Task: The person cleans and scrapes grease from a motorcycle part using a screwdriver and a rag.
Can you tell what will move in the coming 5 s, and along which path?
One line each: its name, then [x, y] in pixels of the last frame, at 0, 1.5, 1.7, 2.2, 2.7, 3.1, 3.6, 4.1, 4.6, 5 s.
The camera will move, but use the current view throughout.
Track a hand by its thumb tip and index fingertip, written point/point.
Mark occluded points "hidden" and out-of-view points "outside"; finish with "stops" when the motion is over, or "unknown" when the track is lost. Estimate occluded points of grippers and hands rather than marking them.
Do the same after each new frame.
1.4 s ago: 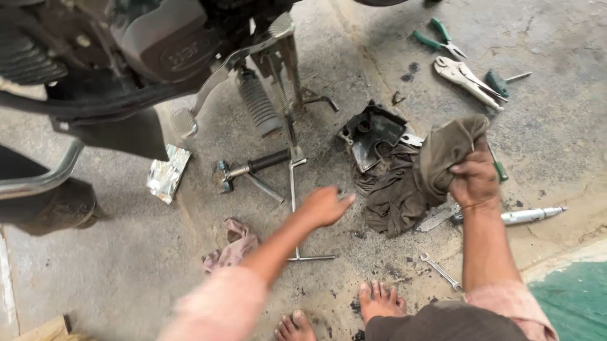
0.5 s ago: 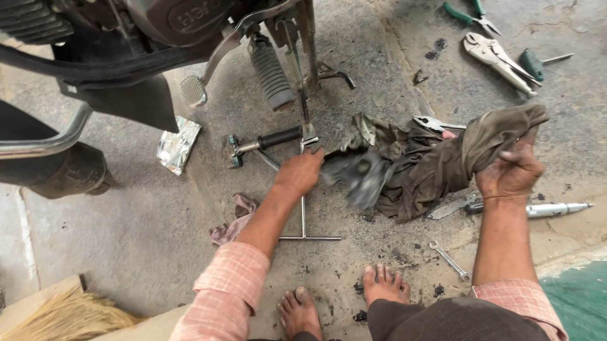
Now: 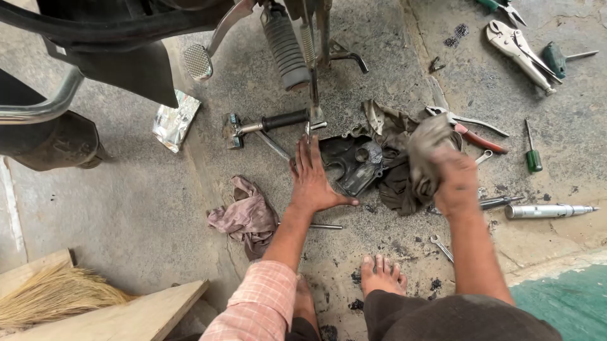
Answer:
dark brown rag: [414, 159] [410, 156] [411, 153] [423, 142] [426, 140] [418, 138] [432, 149] [428, 163] [413, 150] [430, 147]
black motorcycle sprocket cover: [351, 163] [353, 163] [355, 159] [361, 143] [365, 138] [357, 141] [359, 143] [365, 154] [367, 144] [364, 143]
left hand: [358, 206]/[315, 134] [363, 194]/[331, 127] [358, 197]/[335, 125] [357, 193]/[339, 122] [360, 192]/[342, 121] [357, 193]/[343, 120] [357, 190]/[339, 118] [357, 190]/[338, 120] [359, 190]/[339, 119] [349, 194]/[339, 119]
right hand: [436, 152]/[428, 154] [423, 137]/[427, 132] [419, 150]/[421, 145] [399, 160]/[406, 143] [399, 161]/[399, 148] [396, 164]/[394, 147] [478, 131]/[480, 106] [472, 134]/[483, 120] [424, 164]/[433, 142] [453, 137]/[466, 132]

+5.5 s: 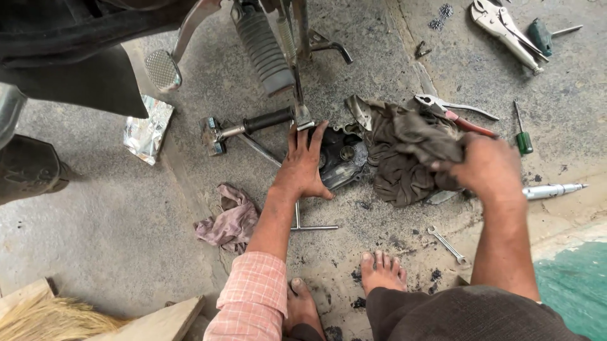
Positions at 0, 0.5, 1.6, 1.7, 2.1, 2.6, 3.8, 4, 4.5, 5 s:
dark brown rag: [410, 150] [415, 147] [456, 150] [452, 151] [431, 136] [418, 156] [440, 151] [436, 155] [441, 148] [437, 145]
black motorcycle sprocket cover: [341, 157] [352, 164] [352, 164] [352, 164] [352, 164] [352, 164] [350, 148] [351, 138] [348, 132] [348, 131]
left hand: [331, 201]/[324, 123] [314, 174]/[295, 138] [378, 139]/[379, 126] [386, 132]/[384, 116] [456, 131]/[450, 111] [436, 163]/[436, 141] [348, 190]/[355, 174] [346, 180]/[352, 166] [337, 175]/[350, 165] [336, 172]/[351, 161]
right hand: [432, 172]/[461, 149] [458, 131]/[473, 132] outside [591, 110]/outside [487, 137]/[522, 104] [500, 135]/[495, 101] [441, 188]/[447, 153] [388, 195]/[381, 152] [383, 172]/[370, 140] [388, 174]/[369, 154]

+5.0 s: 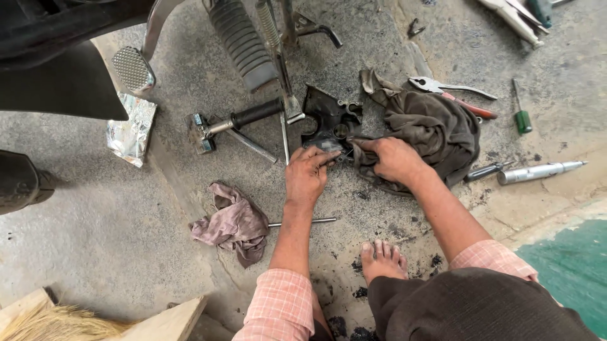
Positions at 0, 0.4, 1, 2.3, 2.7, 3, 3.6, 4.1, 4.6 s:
dark brown rag: [429, 131] [431, 128] [432, 125] [425, 129] [426, 125] [428, 121] [462, 137] [423, 109] [404, 81]
left hand: [324, 164]/[339, 152] [332, 167]/[345, 157] [330, 168]/[345, 156] [320, 166]/[332, 155] [320, 159]/[333, 150] [320, 159]/[333, 148] [322, 164]/[332, 150] [317, 162]/[326, 149] [310, 168]/[323, 159]
right hand: [379, 163]/[358, 143] [385, 146]/[378, 135] [383, 168]/[365, 146] [370, 141]/[369, 124] [362, 149]/[359, 140] [364, 149]/[361, 145] [528, 123]/[511, 112] [428, 119]/[457, 79] [441, 108]/[492, 84]

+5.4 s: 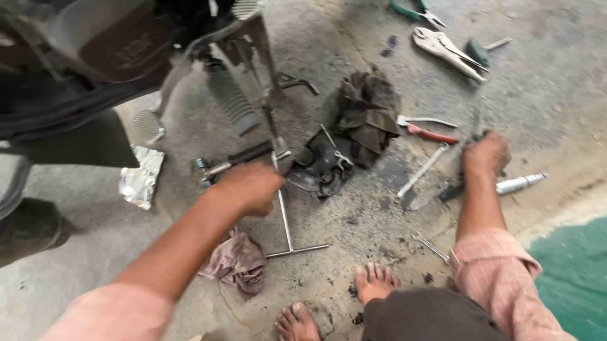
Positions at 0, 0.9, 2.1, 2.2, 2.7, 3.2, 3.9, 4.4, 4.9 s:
green-handled screwdriver: [478, 134] [367, 197] [381, 198] [394, 192] [389, 127] [393, 150] [379, 141] [386, 156] [395, 159]
left hand: [263, 205]/[275, 191] [278, 217]/[287, 198] [252, 208]/[245, 203] [243, 216]/[237, 208] [262, 205]/[260, 195] [237, 202]/[236, 192] [224, 217]/[222, 206] stops
right hand: [474, 143]/[489, 137] [368, 204]/[372, 196] [381, 201]/[388, 195] [390, 192]/[396, 187] [395, 129]/[398, 120] [391, 162]/[395, 149] [377, 146]/[386, 145] [385, 160]/[391, 164] [398, 167]/[403, 162]

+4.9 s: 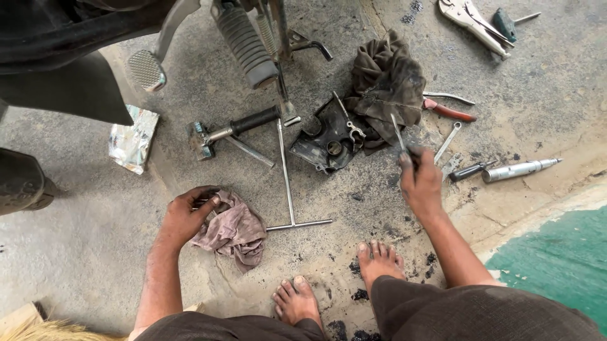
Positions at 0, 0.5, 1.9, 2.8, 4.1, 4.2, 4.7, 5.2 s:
pink rag: [232, 229] [223, 232] [215, 214] [230, 177] [164, 203] [179, 211] [204, 223] [204, 223]
left hand: [216, 201]/[215, 188] [222, 225]/[217, 213] [247, 164]/[237, 150] [239, 209]/[225, 181] [159, 199]/[145, 207] [173, 197]/[145, 215] [259, 204]/[242, 194] [349, 177]/[285, 138]
right hand: [406, 157]/[412, 152] [403, 151]/[416, 138] [153, 220]/[149, 209] [238, 166]/[230, 160] [238, 184]/[199, 170] [314, 134]/[231, 148] [493, 139]/[486, 125] [402, 153]/[413, 145]

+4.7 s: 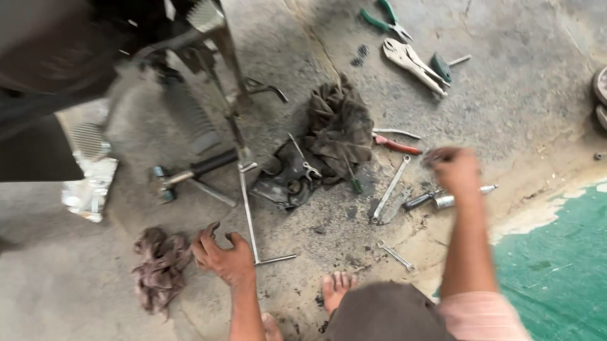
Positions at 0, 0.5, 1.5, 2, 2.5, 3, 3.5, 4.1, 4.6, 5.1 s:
black motorcycle sprocket cover: [286, 177] [289, 167] [270, 167] [269, 163] [274, 164] [275, 164] [278, 171] stops
green-handled screwdriver: [354, 179] [353, 172] [282, 188] [278, 186] [273, 188] [271, 189] [346, 170] [355, 166] [345, 199] [320, 195]
left hand: [224, 237]/[205, 229] [310, 205]/[245, 172] [293, 194]/[258, 175] [289, 190]/[254, 175] [283, 190]/[266, 176] [282, 190]/[264, 177] [306, 202]/[252, 179] [307, 205]/[261, 178] [306, 203]/[257, 180] [307, 209]/[262, 179]
right hand: [437, 163]/[431, 149] [360, 178]/[369, 169] [286, 195]/[290, 181] [284, 188]/[285, 175] [282, 193]/[284, 181] [281, 196]/[279, 186] [360, 170]/[352, 172] [358, 179]/[353, 173] [352, 202]/[356, 186] [341, 206]/[328, 193]

